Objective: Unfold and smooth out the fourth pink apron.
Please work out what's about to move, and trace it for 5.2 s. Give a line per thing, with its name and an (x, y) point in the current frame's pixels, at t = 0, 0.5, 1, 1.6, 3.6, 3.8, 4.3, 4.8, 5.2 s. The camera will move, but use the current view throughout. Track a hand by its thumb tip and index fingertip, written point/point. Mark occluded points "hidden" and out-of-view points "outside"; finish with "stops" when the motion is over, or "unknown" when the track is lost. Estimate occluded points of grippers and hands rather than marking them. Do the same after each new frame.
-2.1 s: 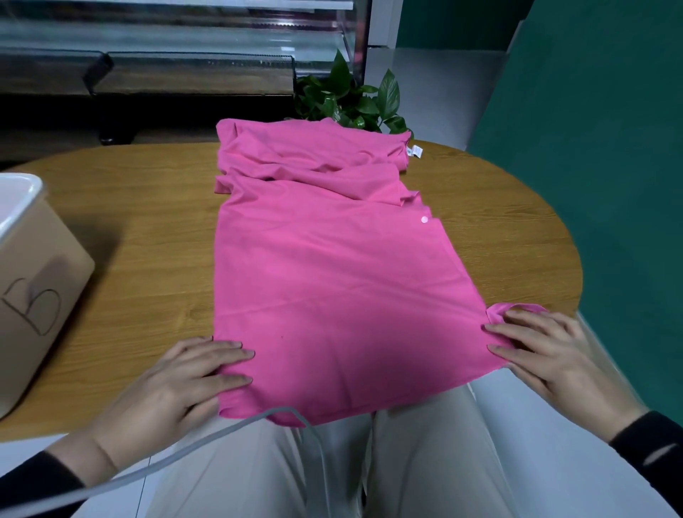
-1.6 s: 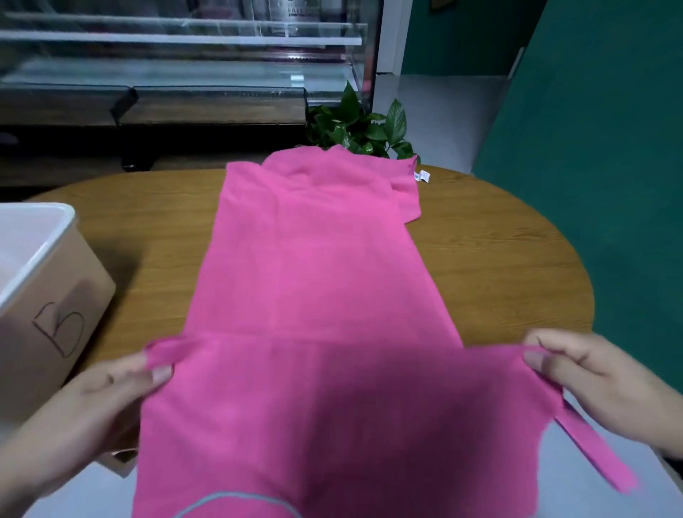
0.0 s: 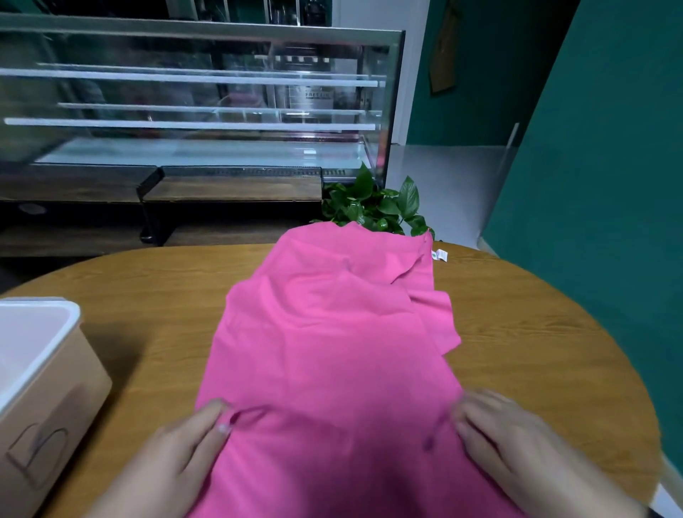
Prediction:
pink apron: (341, 379) (346, 368) (372, 381) (368, 371) (361, 404) (353, 401) (369, 374) (376, 375) (374, 331)
right hand: (459, 423)/(461, 433) (421, 416)/(435, 416) (521, 318)/(514, 349) (443, 322)/(444, 338) (436, 418)/(466, 401) (485, 335)/(506, 357) (458, 322)/(464, 340) (457, 410)/(472, 425) (468, 230)/(466, 251)

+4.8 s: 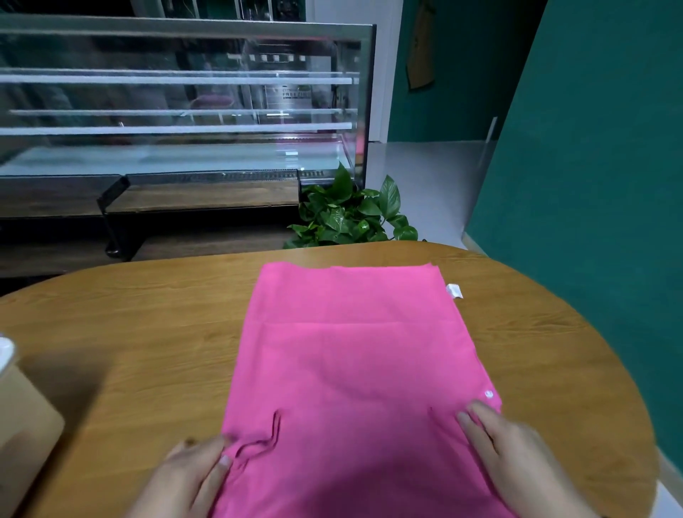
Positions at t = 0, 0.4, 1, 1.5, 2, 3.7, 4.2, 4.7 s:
pink apron: (357, 395) (355, 345) (354, 351) (352, 347) (356, 347) (313, 425) (296, 447) (293, 515)
left hand: (233, 450)/(242, 444) (247, 255)/(259, 278) (256, 279)/(258, 296) (267, 278)/(261, 270) (282, 280)/(270, 284) unknown
right hand: (446, 427)/(462, 443) (449, 232)/(448, 253) (428, 266)/(434, 280) (418, 263)/(425, 266) (418, 285)/(419, 282) outside/(482, 516) outside (516, 517)/(513, 496)

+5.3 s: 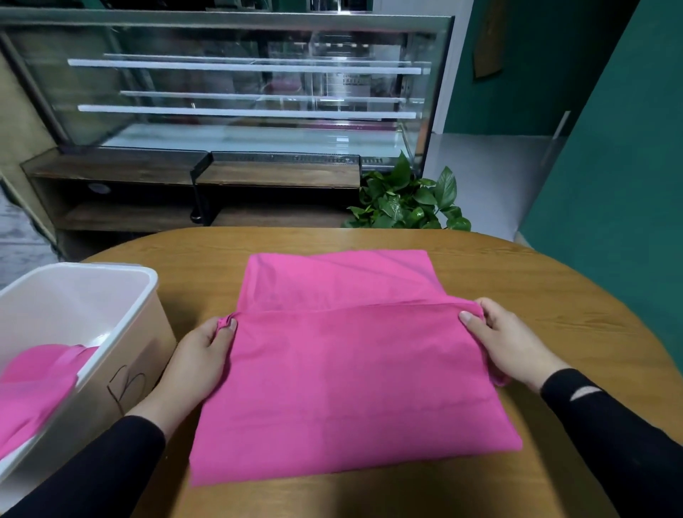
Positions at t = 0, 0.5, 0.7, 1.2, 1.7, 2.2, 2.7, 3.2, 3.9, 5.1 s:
pink apron: (350, 368) (361, 374) (359, 355) (364, 360) (369, 362) (367, 359) (360, 357) (362, 348) (356, 353) (363, 355)
left hand: (233, 321)/(232, 347) (238, 360)/(245, 370) (245, 271)/(246, 292) (265, 286)/(255, 296) (301, 310)/(296, 301) (296, 292)/(290, 280) (270, 290)/(261, 284) (276, 272)/(268, 279) (324, 302)/(320, 287) (312, 374)/(302, 337)
right hand: (461, 314)/(469, 330) (478, 362)/(483, 373) (471, 277)/(480, 293) (436, 283)/(449, 294) (468, 307)/(458, 302) (469, 289)/(456, 273) (430, 294)/(433, 280) (437, 274)/(446, 276) (364, 308)/(370, 290) (393, 377)/(386, 340)

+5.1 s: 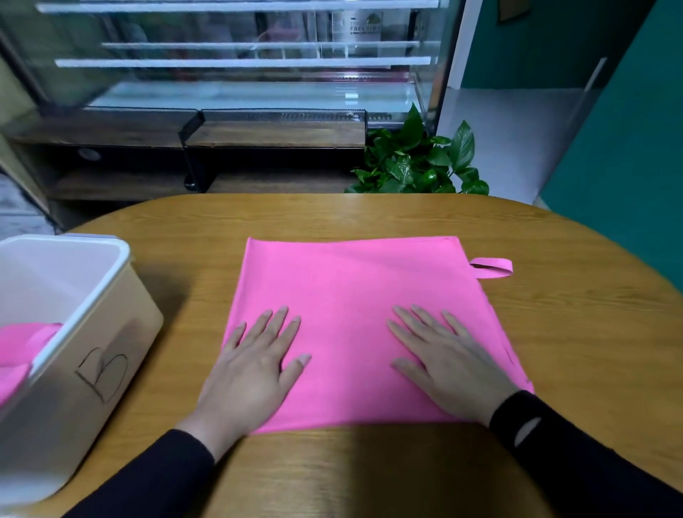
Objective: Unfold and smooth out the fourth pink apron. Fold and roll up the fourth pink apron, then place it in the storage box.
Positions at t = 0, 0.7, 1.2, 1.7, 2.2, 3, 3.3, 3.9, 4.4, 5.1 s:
pink apron: (363, 333) (366, 333) (380, 352) (375, 317) (384, 314) (374, 315) (352, 287) (364, 333) (366, 333) (354, 345)
left hand: (305, 355)/(297, 313) (239, 424)/(250, 369) (218, 386)/(221, 391) (254, 278)/(247, 278) (369, 299)/(372, 284) (286, 301)/(285, 272) (284, 312)/(258, 291) (311, 448)/(313, 406) (337, 453)/(339, 403) (321, 409)/(314, 418)
right hand: (396, 358)/(389, 317) (504, 410)/(486, 366) (566, 380)/(550, 391) (491, 266)/(488, 285) (412, 285)/(401, 271) (418, 300)/(427, 267) (343, 309)/(344, 293) (411, 419)/(391, 404) (403, 442)/(393, 418) (400, 437)/(397, 438)

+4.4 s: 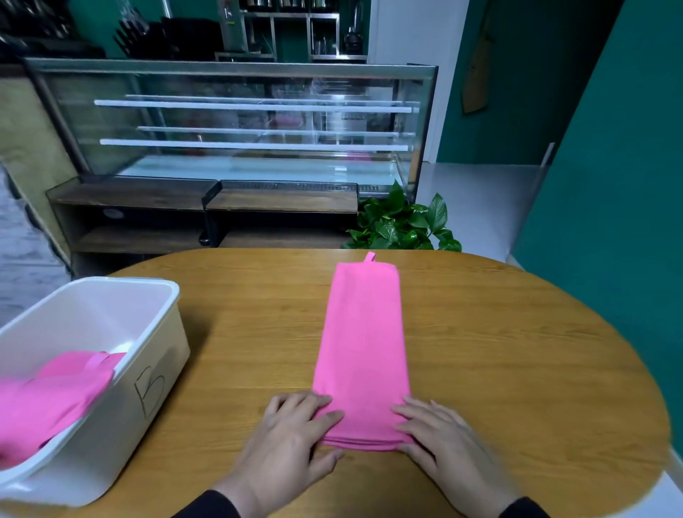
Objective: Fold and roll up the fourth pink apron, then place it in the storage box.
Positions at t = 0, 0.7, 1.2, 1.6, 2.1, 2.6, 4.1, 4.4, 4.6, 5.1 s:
pink apron: (364, 358) (356, 365) (356, 362) (355, 360) (355, 358) (354, 367) (350, 375) (347, 373) (346, 367) (344, 365)
left hand: (342, 460)/(342, 419) (329, 418)/(322, 430) (329, 415)/(329, 411) (341, 443)/(343, 421) (343, 439)/(345, 411) (338, 425)/(322, 427) (335, 427)/(325, 407) (332, 414)/(321, 416) (332, 395)/(316, 406) (338, 428)/(329, 380)
right hand: (397, 445)/(388, 431) (394, 436)/(391, 443) (391, 419)/(381, 416) (390, 416)/(385, 416) (382, 437)/(383, 422) (387, 423)/(391, 426) (380, 426)/(384, 421) (376, 413)/(379, 416) (376, 395)/(383, 399) (376, 386)/(375, 389)

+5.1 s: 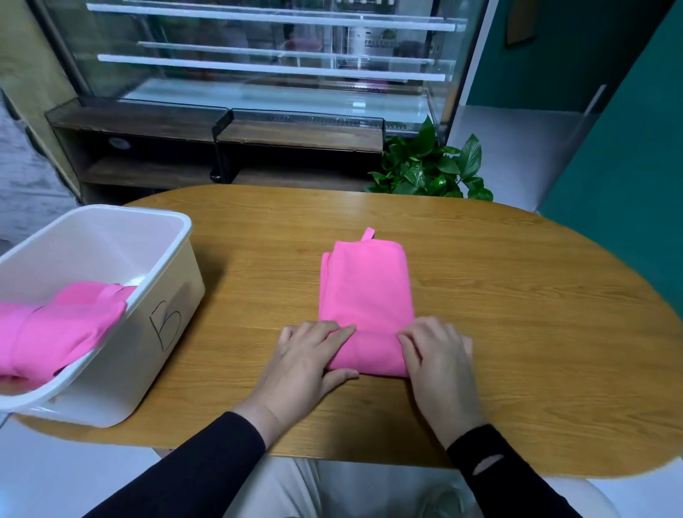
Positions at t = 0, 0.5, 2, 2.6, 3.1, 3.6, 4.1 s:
pink apron: (367, 312) (368, 312) (358, 315) (358, 332) (368, 330) (371, 342) (368, 341)
left hand: (358, 373)/(350, 326) (360, 377)/(349, 322) (354, 346)/(343, 316) (345, 330)/(334, 345) (374, 348)/(352, 343) (371, 343)/(358, 340) (358, 307)/(352, 323)
right hand: (401, 335)/(398, 338) (373, 364)/(387, 348) (365, 314)/(382, 337) (376, 337)/(379, 336) (383, 325)/(384, 346) (385, 334)/(389, 357) (383, 336)/(382, 331)

